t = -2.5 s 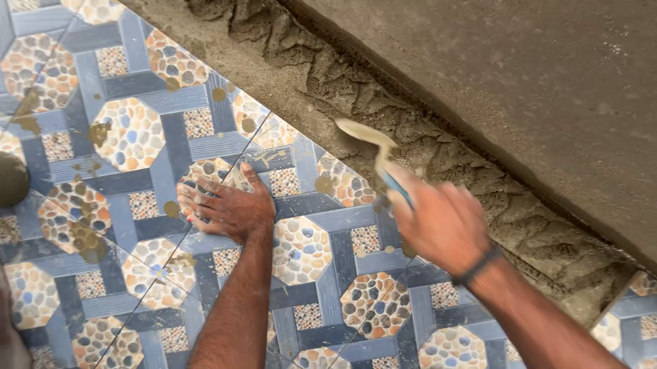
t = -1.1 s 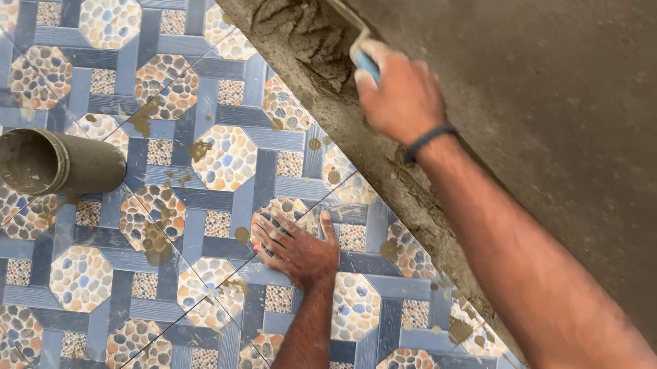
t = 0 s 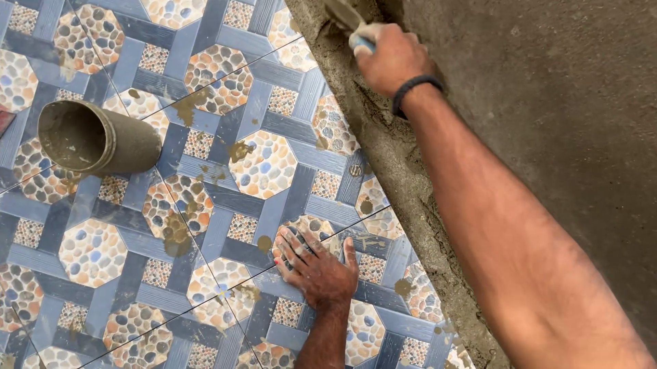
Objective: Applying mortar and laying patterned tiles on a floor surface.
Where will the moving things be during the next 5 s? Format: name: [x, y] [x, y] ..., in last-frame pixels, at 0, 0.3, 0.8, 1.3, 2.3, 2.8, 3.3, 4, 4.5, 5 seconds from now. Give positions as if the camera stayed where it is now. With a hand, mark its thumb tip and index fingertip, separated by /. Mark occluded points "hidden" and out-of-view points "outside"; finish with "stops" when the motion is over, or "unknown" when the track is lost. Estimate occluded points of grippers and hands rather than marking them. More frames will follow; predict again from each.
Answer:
trowel with blue handle: [355, 31] [403, 61] [463, 132] [508, 239] outside outside outside stops
left hand: [346, 240]/[299, 229] [348, 240]/[300, 227] [355, 244]/[305, 230] [365, 249]/[316, 237] unknown
right hand: [365, 45]/[359, 43] [409, 84]/[404, 77] [452, 150]/[448, 139] [479, 236]/[473, 218] outside outside outside outside outside outside

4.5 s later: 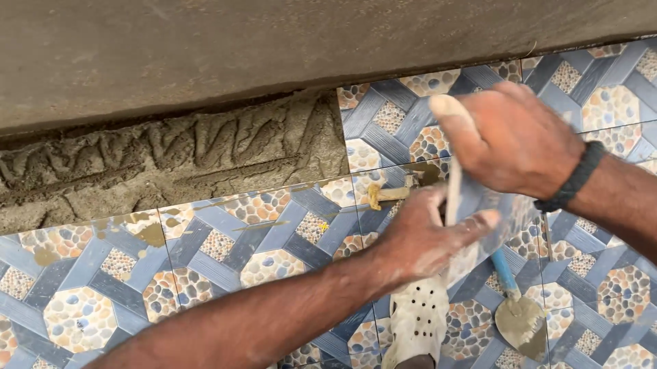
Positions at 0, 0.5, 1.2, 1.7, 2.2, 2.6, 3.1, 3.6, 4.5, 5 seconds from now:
small hammer with yellowish handle: [392, 194] [392, 194] [392, 194] [392, 194] [392, 194] [392, 194] [392, 194] [392, 194] [392, 194] [372, 183]
cut blue pebble-patterned tile: [485, 215] [344, 168] [271, 144] [273, 148] [270, 148] [271, 145] [278, 148] [277, 154] stops
left hand: [492, 232]/[469, 211] [250, 213]/[269, 178] [183, 119]/[171, 144] [187, 125]/[185, 146] [184, 130]/[156, 150] [180, 131]/[162, 158] [191, 140]/[149, 161] [195, 148]/[151, 159] [186, 206]/[191, 132] [194, 181]/[214, 119]
right hand: [444, 111]/[471, 151] [498, 108]/[497, 108] [376, 133]/[395, 137] [376, 139]/[401, 139] [377, 152]/[399, 141] [371, 150]/[391, 143] [376, 150]/[396, 143] [372, 156]/[392, 149] [458, 228]/[434, 209] [438, 172]/[446, 177]

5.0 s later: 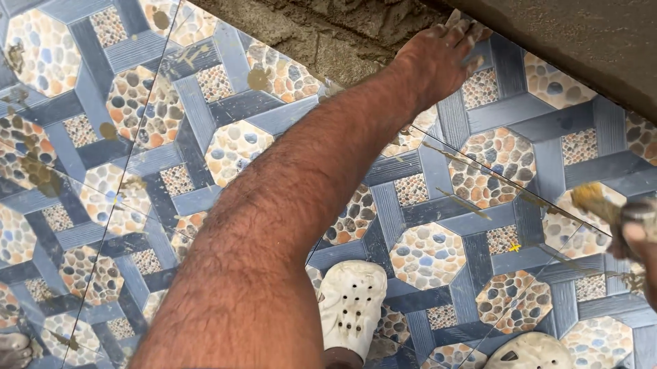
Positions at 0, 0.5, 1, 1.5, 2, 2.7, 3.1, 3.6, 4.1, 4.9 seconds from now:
small hammer with yellowish handle: [614, 213] [547, 131] [589, 132] [628, 128] [585, 118] [505, 132] [538, 140] [522, 149] [552, 128] [585, 111]
left hand: [413, 102]/[484, 57] [401, 111]/[485, 59] [406, 119]/[487, 57] [411, 119]/[493, 62] [406, 124]/[494, 60] [396, 118]/[479, 58] [397, 120]/[480, 58] [407, 119]/[482, 57] [412, 121]/[491, 57] [405, 121]/[481, 57]
right hand: [623, 234]/[617, 241] [534, 128]/[567, 98] [566, 124]/[584, 112] [586, 113]/[607, 98] [543, 101]/[559, 85] [477, 119]/[487, 102] [506, 127]/[519, 116] [482, 151]/[490, 140] [495, 133]/[514, 119] [544, 104]/[559, 87]

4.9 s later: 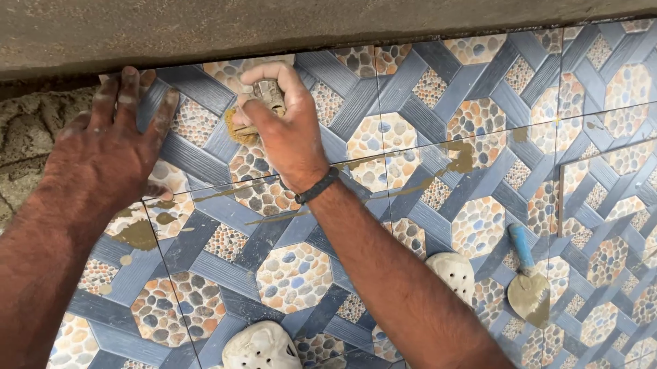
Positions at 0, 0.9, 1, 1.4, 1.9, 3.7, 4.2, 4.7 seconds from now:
trowel with blue handle: [527, 275] [527, 275] [527, 275] [527, 275] [527, 275] [527, 275] [527, 275] [534, 261]
small hammer with yellowish handle: [257, 109] [436, 79] [442, 79] [431, 76] [431, 79] [514, 225] [518, 234] [532, 173]
left hand: [164, 196]/[170, 93] [154, 213]/[141, 121] [142, 213]/[140, 120] [110, 224]/[102, 141] [136, 210]/[134, 114] [260, 193]/[236, 189] [473, 263]/[474, 244] [492, 261]/[482, 253]
right hand: [245, 107]/[243, 85] [432, 70]/[438, 61] [434, 75]/[438, 65] [420, 79]/[427, 66] [417, 76]/[425, 60] [480, 228]/[483, 215] [486, 235]/[489, 226] [521, 169]/[517, 174]

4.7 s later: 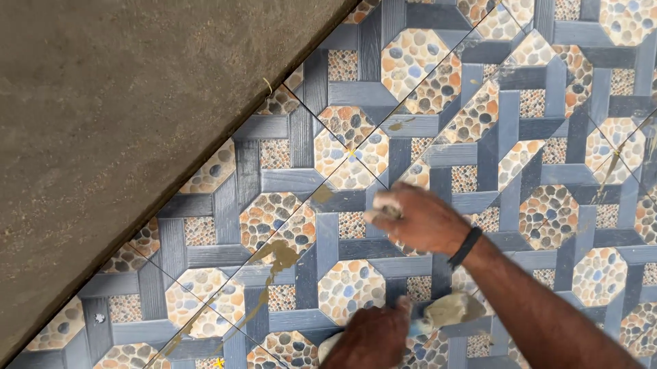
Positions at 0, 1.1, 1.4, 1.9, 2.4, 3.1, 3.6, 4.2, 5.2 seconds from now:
trowel with blue handle: [429, 321] [362, 170] [359, 171] [355, 176] [344, 173] [389, 293] stops
small hammer with yellowish handle: [392, 213] [460, 149] [442, 113] [405, 115] [420, 113] [255, 183] [228, 140] [273, 141] [217, 171]
left hand: [397, 321]/[394, 306] [355, 205]/[339, 180] [356, 209]/[340, 181] [354, 208]/[340, 182] [349, 207]/[333, 180] [283, 258]/[260, 231] [225, 252]/[158, 191] [227, 250]/[165, 191] [219, 250]/[153, 191]
right hand: [370, 219]/[380, 218] [448, 144]/[454, 125] [439, 110]/[437, 98] [400, 105]/[392, 101] [420, 101]/[416, 93] [262, 182]/[246, 175] [254, 145]/[239, 136] [290, 142]/[277, 137] [244, 163]/[223, 157]

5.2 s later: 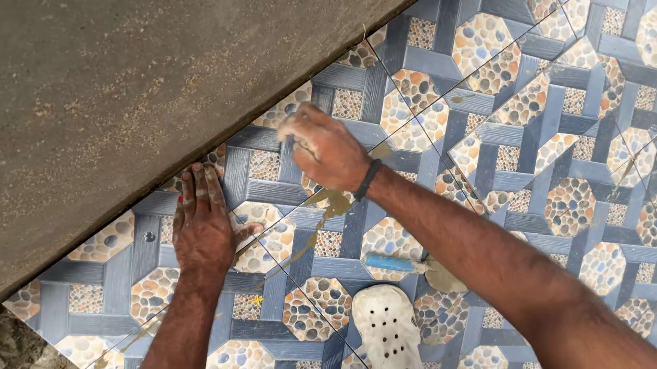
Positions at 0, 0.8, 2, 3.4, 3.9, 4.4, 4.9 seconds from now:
trowel with blue handle: [421, 268] [421, 268] [421, 268] [421, 268] [421, 268] [415, 279] [246, 359]
small hammer with yellowish handle: [304, 146] [235, 208] [12, 304] outside outside stops
left hand: [262, 229]/[205, 168] [222, 245]/[134, 221] [164, 327]/[96, 335] outside outside outside outside
right hand: [304, 144]/[288, 137] [257, 182]/[245, 180] [86, 216]/[67, 217] [174, 348]/[151, 346] unknown

